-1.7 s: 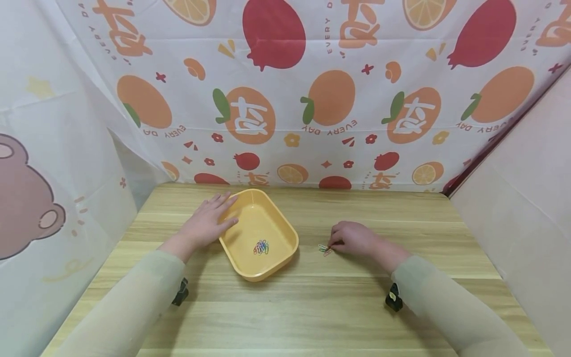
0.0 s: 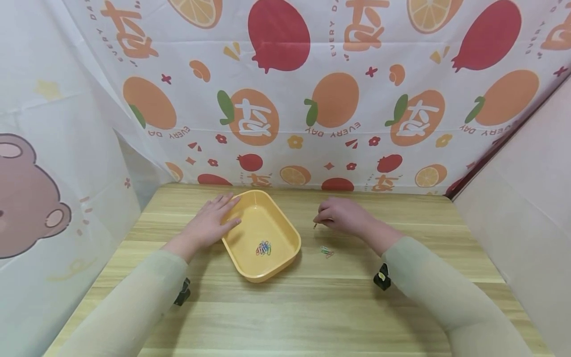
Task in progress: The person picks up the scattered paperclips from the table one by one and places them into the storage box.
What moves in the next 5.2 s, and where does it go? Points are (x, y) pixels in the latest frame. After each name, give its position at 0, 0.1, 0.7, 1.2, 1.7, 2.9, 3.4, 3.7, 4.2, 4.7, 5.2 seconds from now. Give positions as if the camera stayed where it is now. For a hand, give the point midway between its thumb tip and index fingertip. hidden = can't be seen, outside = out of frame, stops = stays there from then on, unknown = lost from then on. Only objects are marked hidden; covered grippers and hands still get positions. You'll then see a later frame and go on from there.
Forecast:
red paperclip: (315, 225) (311, 224) (279, 233) (264, 240) (263, 247) hidden hidden hidden hidden hidden hidden
right hand: (302, 225) (298, 224) (265, 231) (253, 240) (252, 248) (262, 229) (298, 236) (311, 243) (317, 253) stops

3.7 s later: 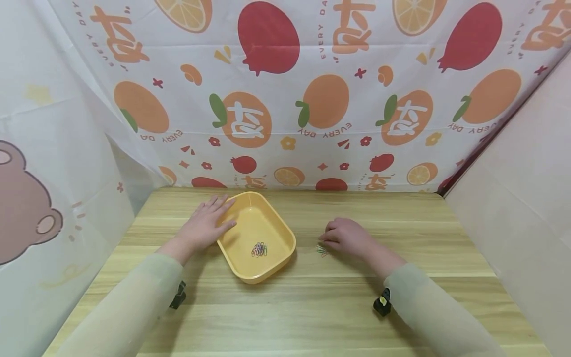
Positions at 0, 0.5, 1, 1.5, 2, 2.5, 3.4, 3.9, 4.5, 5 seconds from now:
pink paperclip: (323, 254) (323, 254) (324, 253) (325, 254) (324, 253) (321, 244) (273, 233) (261, 245) (258, 249) hidden
right hand: (306, 243) (312, 253) (311, 254) (312, 255) (311, 253) (308, 241) (261, 234) (248, 247) (246, 252) (245, 246)

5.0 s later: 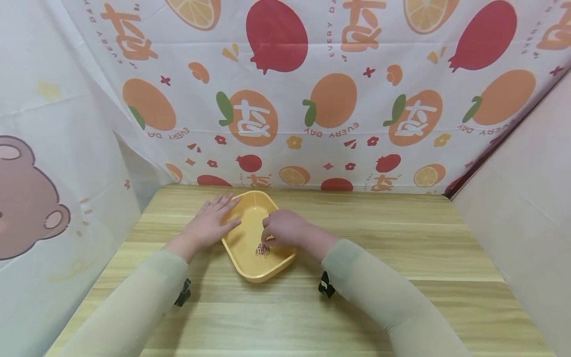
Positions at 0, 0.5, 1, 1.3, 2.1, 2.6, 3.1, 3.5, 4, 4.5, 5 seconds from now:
right hand: (250, 245) (260, 230) (295, 235) (310, 242) (312, 252) (313, 250) (313, 248) stops

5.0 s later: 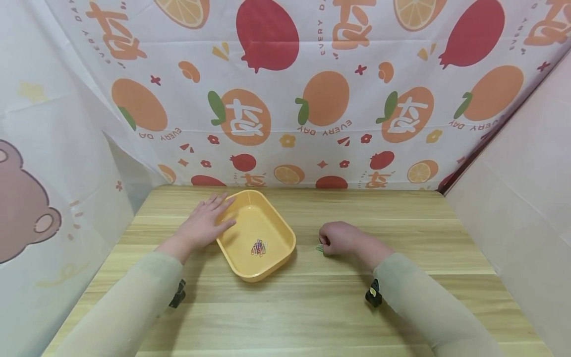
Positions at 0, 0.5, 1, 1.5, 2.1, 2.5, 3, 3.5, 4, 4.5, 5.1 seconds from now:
pale yellow paperclip: (319, 246) (319, 247) (321, 246) (322, 246) (320, 241) (314, 230) (291, 222) (270, 233) (262, 243) (260, 245) hidden
right hand: (312, 247) (313, 248) (309, 248) (310, 246) (308, 240) (302, 231) (278, 223) (258, 233) (250, 245) (250, 246) (246, 238)

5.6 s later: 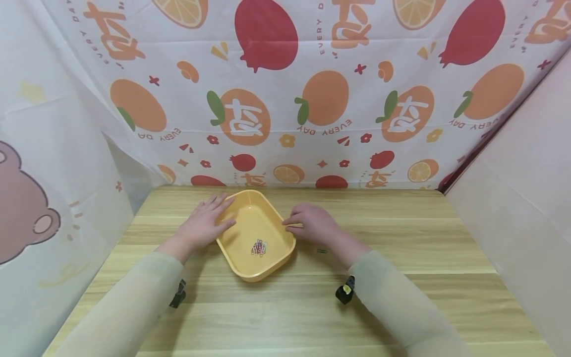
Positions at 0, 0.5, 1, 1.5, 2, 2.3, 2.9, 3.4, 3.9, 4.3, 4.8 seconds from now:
right hand: (269, 229) (299, 242) (310, 251) (309, 253) (311, 252) (313, 251) (313, 253) (313, 253) (312, 253) (313, 251) (312, 246)

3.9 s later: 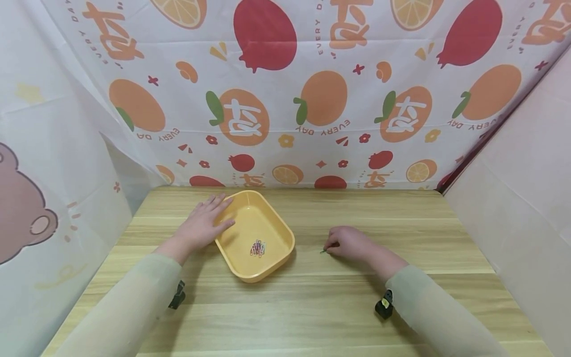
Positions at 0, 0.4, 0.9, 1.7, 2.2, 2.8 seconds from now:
green paperclip: (324, 251) (324, 251) (324, 247) (298, 221) (275, 226) (255, 249)
right hand: (311, 253) (312, 252) (311, 246) (286, 220) (262, 225) (240, 250)

